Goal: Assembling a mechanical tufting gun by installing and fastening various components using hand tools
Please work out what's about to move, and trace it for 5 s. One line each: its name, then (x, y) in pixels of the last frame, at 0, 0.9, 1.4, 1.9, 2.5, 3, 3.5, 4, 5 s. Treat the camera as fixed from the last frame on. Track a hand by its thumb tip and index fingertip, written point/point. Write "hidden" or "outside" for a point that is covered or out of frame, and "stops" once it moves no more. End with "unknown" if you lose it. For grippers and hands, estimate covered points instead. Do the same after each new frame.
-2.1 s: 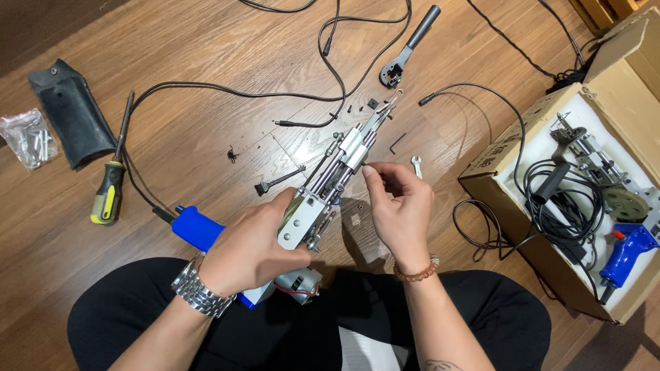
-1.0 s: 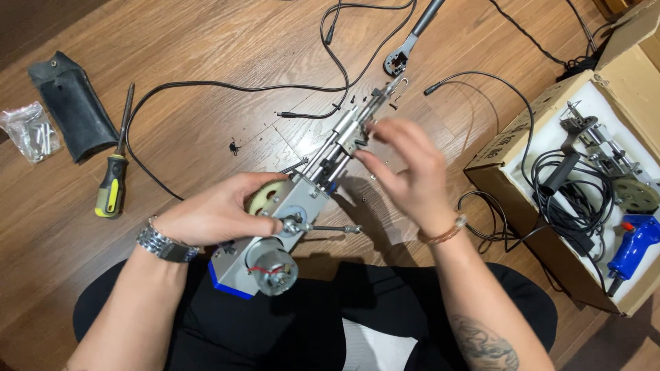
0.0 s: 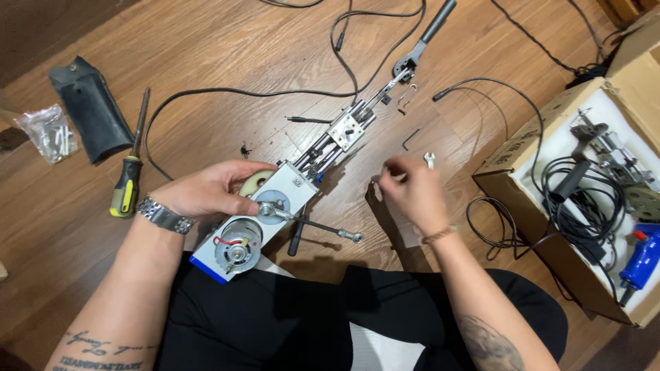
coiled wire yarn guide: hidden hidden hidden hidden (397, 184) (393, 184) (406, 145) (380, 153) (376, 151)
small square metal spacer: (384, 171) (356, 136) (358, 138) (356, 139) (353, 134) (353, 133) (356, 136) (356, 136) (353, 129)
left hand: (259, 214)/(285, 182) (268, 214)/(294, 190) (268, 219)/(295, 194) (266, 216)/(292, 193) (259, 214)/(288, 184) (261, 215)/(291, 180) (263, 218)/(294, 190) stops
right hand: (382, 174)/(384, 165) (354, 141)/(360, 134) (354, 151)/(360, 128) (358, 150)/(359, 126) (401, 188)/(400, 178) (391, 189)/(394, 182) (393, 156)/(416, 128) (378, 157)/(387, 150) (381, 197)/(382, 169)

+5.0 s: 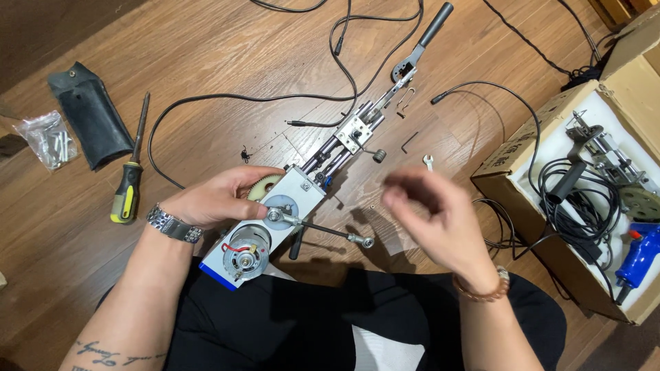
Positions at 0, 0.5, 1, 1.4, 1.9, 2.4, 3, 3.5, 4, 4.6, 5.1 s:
silver and blue tufting gun: (298, 191) (299, 189) (298, 192) (298, 194) (301, 194) (305, 195) (302, 196) (303, 200) (303, 203) (303, 211) (294, 219)
coiled wire yarn guide: (378, 156) (379, 150) (380, 156) hidden hidden hidden hidden hidden hidden (364, 182) (363, 185)
left hand: (268, 222)/(297, 190) (267, 218)/(298, 186) (264, 186)/(297, 185) (267, 184)/(299, 194) (273, 187)/(306, 194) (278, 195)/(301, 185) (298, 220)/(310, 204) (302, 214)/(306, 202) (301, 226)/(306, 208) (300, 229)/(305, 195) (307, 217)/(318, 192)
right hand: (385, 202)/(386, 174) (396, 223)/(396, 190) (380, 193)/(383, 169) (377, 182)/(380, 161) (372, 167)/(372, 143) (366, 150)/(370, 127) (365, 150)/(366, 130) (368, 153)/(368, 134) (362, 147)/(365, 135) (359, 156)/(359, 136) (327, 177)/(336, 145)

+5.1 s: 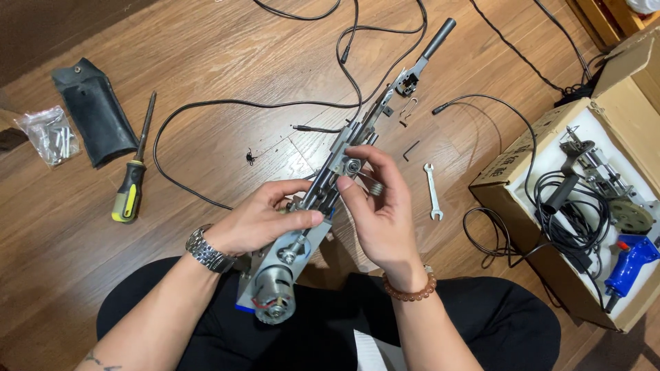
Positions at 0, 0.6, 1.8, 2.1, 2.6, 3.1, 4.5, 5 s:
silver and blue tufting gun: (307, 220) (295, 216) (294, 193) (295, 195) (288, 186) (275, 177) stops
coiled wire yarn guide: (375, 189) (361, 176) (360, 127) (362, 130) (351, 120) (329, 105) (332, 99) (334, 98)
left hand: (321, 218)/(330, 194) (308, 206)/(321, 195) (317, 170)/(318, 202) (316, 174)/(320, 198) (301, 163)/(303, 185) (289, 148)/(289, 173) stops
right hand: (344, 179)/(353, 149) (350, 170)/(353, 162) (357, 138)/(360, 130) (358, 143)/(359, 136) (411, 154)/(412, 147) (384, 172)/(384, 168) (322, 119)/(329, 110) (317, 119)/(323, 112)

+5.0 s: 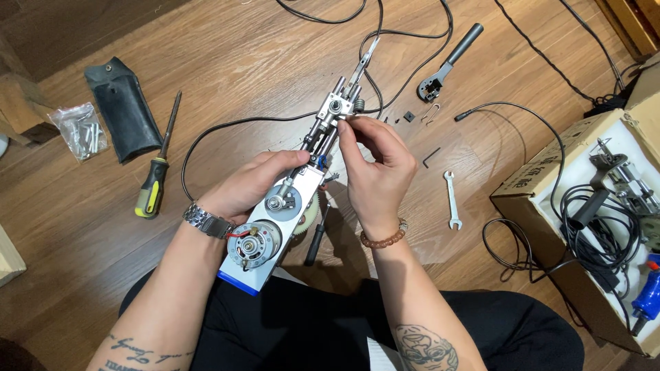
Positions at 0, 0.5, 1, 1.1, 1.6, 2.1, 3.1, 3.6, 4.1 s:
silver and blue tufting gun: (299, 183) (299, 184) (297, 186) (298, 187) (299, 187) (302, 195) (309, 209) (315, 211) (315, 211)
coiled wire yarn guide: (359, 105) (359, 102) (361, 104) (362, 106) (357, 117) (364, 135) (384, 193) (383, 233) (383, 230)
left hand: (310, 156)/(315, 178) (311, 156)/(314, 179) (303, 159)/(310, 179) (305, 159)/(313, 180) (305, 162)/(312, 183) (303, 173)/(316, 186) (321, 213)/(334, 180) (325, 239)/(341, 185) (325, 235)/(346, 194)
right hand: (342, 125)/(348, 119) (344, 124)/(349, 119) (381, 121)/(374, 110) (372, 115)/(370, 97) (352, 125)/(358, 114) (353, 133)/(359, 124) (360, 170)/(376, 156) (369, 199)/(384, 188) (370, 194)/(381, 183)

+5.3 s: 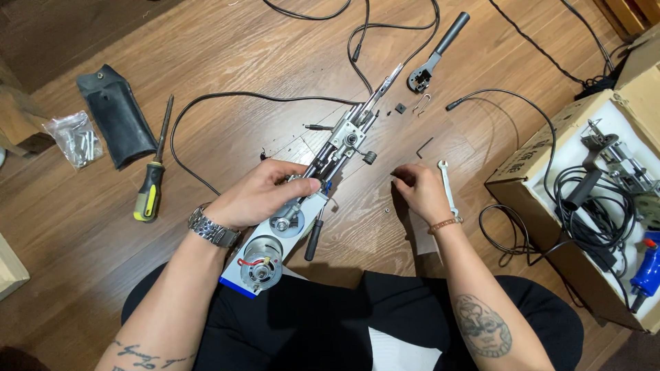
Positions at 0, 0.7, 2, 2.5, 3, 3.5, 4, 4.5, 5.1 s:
silver and blue tufting gun: (304, 201) (307, 209) (297, 219) (299, 224) (298, 224) (300, 225) stops
coiled wire yarn guide: (369, 158) (376, 168) (372, 184) (378, 193) (376, 192) (379, 196) stops
small silver nut: (386, 209) (384, 200) (364, 172) (388, 169) (376, 182) (385, 169) (363, 178) stops
left hand: (314, 187)/(323, 189) (317, 194)/(325, 196) (316, 210)/(326, 204) (317, 213)/(326, 210) (316, 216)/(329, 210) (319, 216)/(331, 213) (325, 217)/(321, 224) stops
right hand: (394, 183)/(393, 173) (383, 199)/(386, 188) (363, 181)/(360, 173) (393, 172)/(384, 162) (380, 191)/(367, 181) (387, 175)/(378, 161) (374, 187)/(362, 180) (372, 186)/(361, 178) (373, 187)/(363, 175)

